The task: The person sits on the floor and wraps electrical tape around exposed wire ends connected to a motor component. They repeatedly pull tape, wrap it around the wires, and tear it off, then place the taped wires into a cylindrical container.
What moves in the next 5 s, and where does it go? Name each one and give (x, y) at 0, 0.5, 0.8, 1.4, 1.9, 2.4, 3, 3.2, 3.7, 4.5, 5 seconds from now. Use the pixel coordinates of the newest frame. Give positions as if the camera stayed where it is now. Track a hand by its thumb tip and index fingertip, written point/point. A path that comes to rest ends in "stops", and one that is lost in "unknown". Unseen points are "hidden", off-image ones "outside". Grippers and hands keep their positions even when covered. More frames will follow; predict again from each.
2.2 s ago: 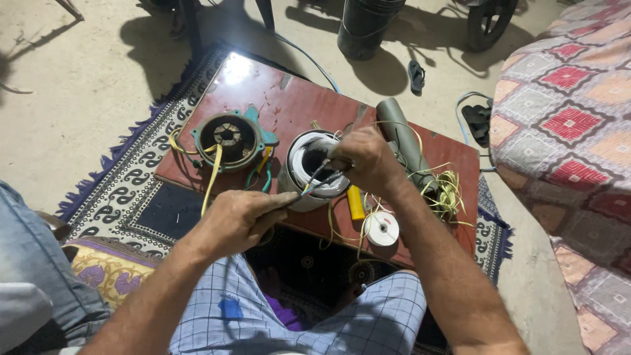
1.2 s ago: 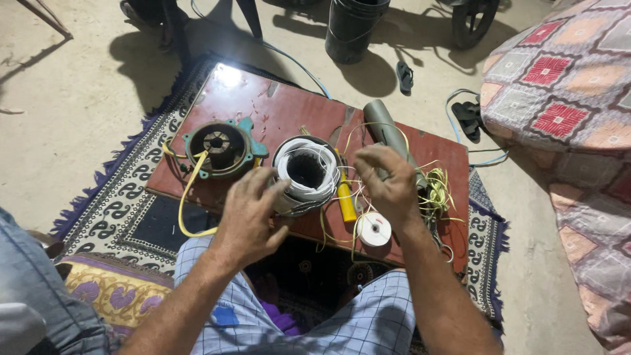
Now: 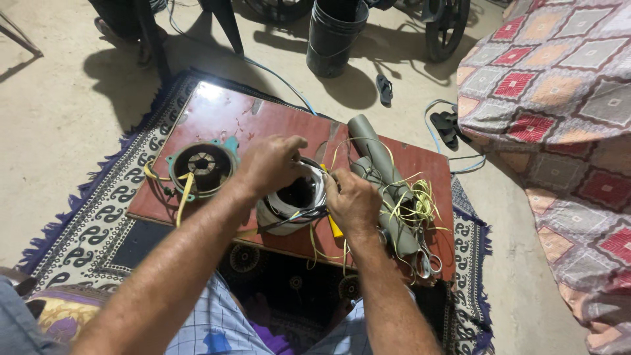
yellow cable with black-taped wire ends: (179, 219) (188, 237) (188, 243) (202, 258) (201, 261) (201, 265) (193, 255) (185, 254) (170, 235) (180, 252) (175, 240)
left hand: (314, 169)/(310, 143) (316, 162)/(301, 144) (312, 160)/(307, 152) (331, 222)/(322, 188) (324, 222)/(320, 198) (327, 225)/(322, 194) (301, 231)/(305, 207) (294, 229)/(308, 209) (285, 224)/(303, 212) (295, 226)/(304, 194) (248, 241)/(249, 232)
right hand: (324, 174)/(333, 179) (318, 164)/(324, 173) (346, 181)/(343, 185) (349, 166)/(348, 170) (317, 161)/(316, 161) (309, 167)/(306, 150) (319, 203)/(330, 187) (315, 211)/(311, 196) (320, 215)/(308, 206) stops

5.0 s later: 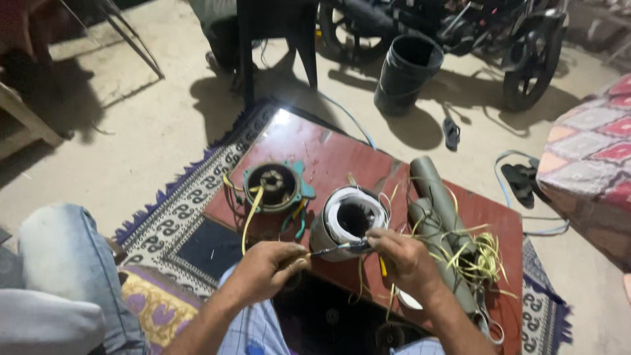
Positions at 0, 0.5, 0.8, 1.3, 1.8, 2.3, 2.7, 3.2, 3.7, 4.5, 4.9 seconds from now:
yellow cable with black-taped wire ends: (245, 248) (255, 198) (243, 213) (274, 253) (258, 246) (258, 251) (259, 248) (258, 258) (256, 263) (253, 264) (258, 256)
left hand: (306, 263)/(307, 255) (321, 217)/(324, 213) (309, 229)/(313, 224) (279, 266)/(271, 262) (283, 290)/(277, 275) (291, 341)/(288, 322) outside outside outside outside outside
right hand: (378, 249)/(372, 241) (372, 250)/(377, 246) (379, 255)/(380, 253) (372, 254)/(376, 252) (371, 251)/(374, 246) (374, 248)/(375, 245) (379, 245)/(374, 240) (380, 250)/(381, 250) (377, 254)/(381, 253) (376, 252)/(380, 251) (378, 251)/(376, 244)

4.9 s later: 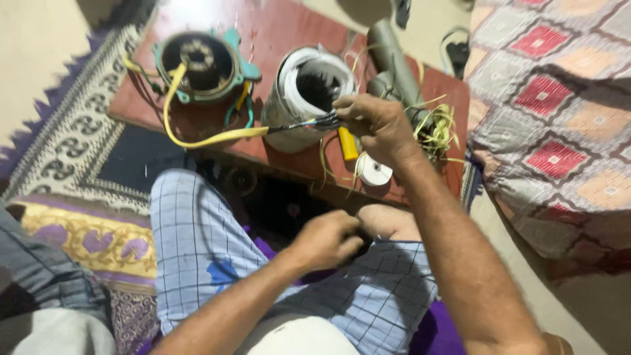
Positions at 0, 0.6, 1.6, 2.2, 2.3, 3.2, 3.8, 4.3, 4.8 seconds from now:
yellow cable with black-taped wire ends: (197, 145) (200, 139) (209, 150) (215, 161) (216, 161) (214, 165) (222, 159) (184, 140) (164, 93)
yellow utility knife: (347, 143) (347, 143) hidden hidden hidden hidden (352, 121) (347, 86) (347, 86)
left hand: (364, 241)/(362, 226) (283, 164)/(277, 142) (267, 103)/(292, 96) (281, 103)/(302, 92) (281, 104)/(302, 93) (277, 99)/(285, 103) (289, 111)/(305, 96) (307, 126)/(319, 103) (303, 129)/(313, 122)
right hand: (342, 122)/(340, 113) (337, 114)/(332, 98) (308, 113)/(312, 92) (304, 117)/(306, 97) (304, 114)/(307, 98) (304, 116)/(312, 117) (369, 119)/(372, 102) (333, 118)/(326, 93) (333, 124)/(326, 105)

